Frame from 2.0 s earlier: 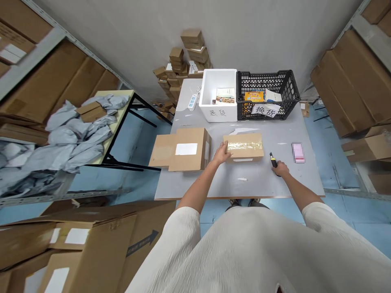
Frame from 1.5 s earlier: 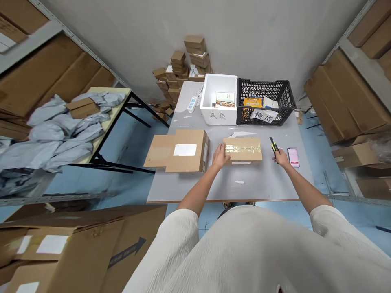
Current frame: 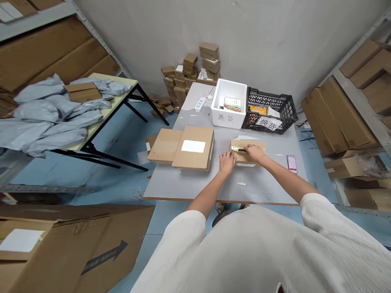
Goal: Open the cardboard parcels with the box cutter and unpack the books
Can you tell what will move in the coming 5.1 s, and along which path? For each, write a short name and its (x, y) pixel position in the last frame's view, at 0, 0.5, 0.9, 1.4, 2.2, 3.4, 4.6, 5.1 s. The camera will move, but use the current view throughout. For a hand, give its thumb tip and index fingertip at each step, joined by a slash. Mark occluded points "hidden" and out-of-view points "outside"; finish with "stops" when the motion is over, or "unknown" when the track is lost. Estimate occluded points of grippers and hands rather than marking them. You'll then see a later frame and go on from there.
black and yellow box cutter: (241, 150) (243, 150) (245, 150) (242, 150) (241, 149) (255, 151) (275, 155) (279, 157)
left hand: (235, 157)/(236, 154) (235, 157)/(235, 154) (235, 158)/(236, 154) (235, 158)/(235, 154) (235, 158)/(235, 155) (234, 158)/(235, 156) (248, 165)/(250, 156) (252, 166)/(253, 155)
right hand: (246, 151)/(246, 151) (248, 151)/(247, 151) (248, 152)/(247, 152) (246, 152)/(245, 152) (247, 150)/(245, 151) (259, 152)/(258, 153) (279, 157)/(276, 157) (281, 160)/(278, 159)

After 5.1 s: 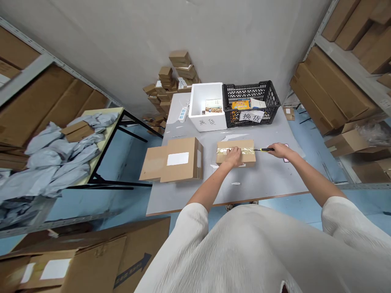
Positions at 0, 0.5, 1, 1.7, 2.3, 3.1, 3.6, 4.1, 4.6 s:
left hand: (242, 165)/(241, 153) (244, 166)/(243, 154) (244, 166)/(243, 154) (244, 167)/(244, 155) (243, 168)/(244, 157) (251, 169)/(252, 156) stops
right hand: (269, 152)/(267, 152) (267, 152)/(266, 152) (265, 150)/(263, 150) (265, 155)/(266, 154) (269, 160)/(271, 159) (269, 158)/(271, 159) (264, 156)/(267, 157) (264, 156)/(265, 157) (267, 157)/(270, 159)

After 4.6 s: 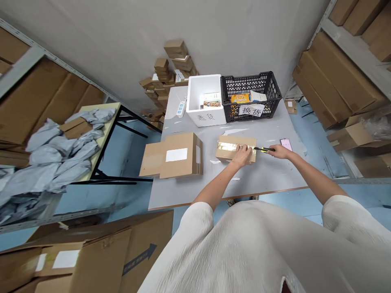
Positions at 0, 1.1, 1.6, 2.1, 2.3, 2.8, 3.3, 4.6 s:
black and yellow box cutter: (267, 150) (264, 153) (263, 153) (262, 152) (259, 152) (260, 143) (243, 144) (247, 138)
left hand: (249, 163)/(251, 151) (247, 149)/(248, 140) (245, 151)/(245, 144) (244, 151)/(244, 145) (244, 152)/(244, 145) (244, 155)/(242, 146) (233, 164)/(230, 152) (234, 167)/(239, 148)
right hand: (266, 152)/(270, 155) (265, 157)/(262, 151) (263, 157)/(261, 151) (263, 155)/(261, 149) (261, 154)/(259, 149) (260, 146)/(259, 143) (243, 147)/(244, 145) (246, 142)/(249, 142)

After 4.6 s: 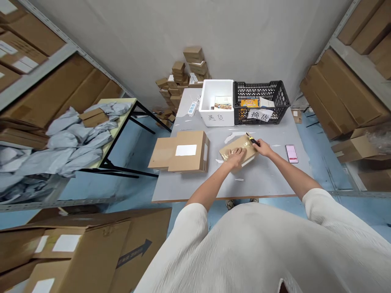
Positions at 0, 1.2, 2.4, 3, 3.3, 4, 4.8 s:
black and yellow box cutter: (254, 141) (269, 152) (269, 152) (266, 156) (266, 155) (271, 153) (268, 158)
left hand: (239, 167)/(246, 150) (247, 166)/(248, 155) (245, 152)/(247, 144) (245, 152)/(247, 143) (245, 153)/(247, 144) (246, 154)/(244, 145) (235, 157)/(235, 149)
right hand: (253, 144)/(256, 145) (267, 154)/(270, 155) (268, 153)/(270, 156) (266, 160)/(263, 155) (267, 159)/(264, 153) (272, 159)/(273, 156) (266, 160)/(269, 158)

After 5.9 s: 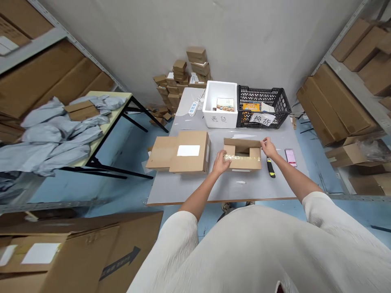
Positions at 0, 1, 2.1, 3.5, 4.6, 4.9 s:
left hand: (230, 161)/(227, 151) (233, 176)/(239, 167) (229, 169)/(229, 143) (229, 171)/(227, 145) stops
right hand: (261, 141)/(262, 140) (248, 152)/(255, 146) (265, 152)/(264, 142) unknown

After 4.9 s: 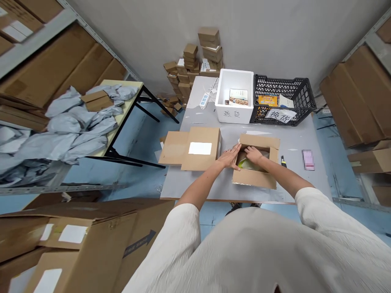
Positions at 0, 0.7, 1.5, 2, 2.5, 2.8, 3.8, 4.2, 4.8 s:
small taped cardboard box: (255, 161) (256, 162) (257, 153) (245, 140) (247, 142) (251, 145) (252, 136) (252, 125) (250, 126)
green book in translucent wrapping: (252, 161) (254, 162) (286, 132) (297, 166) (280, 174) (273, 178) stops
left hand: (242, 171)/(241, 144) (242, 171)/(241, 144) (245, 164)/(240, 149) (240, 154)/(230, 142) (242, 158)/(232, 143) (241, 156)/(235, 139) (242, 151)/(235, 144) unknown
right hand: (249, 158)/(246, 158) (259, 155)/(252, 152) (297, 127)/(304, 118) (308, 157)/(308, 148) unknown

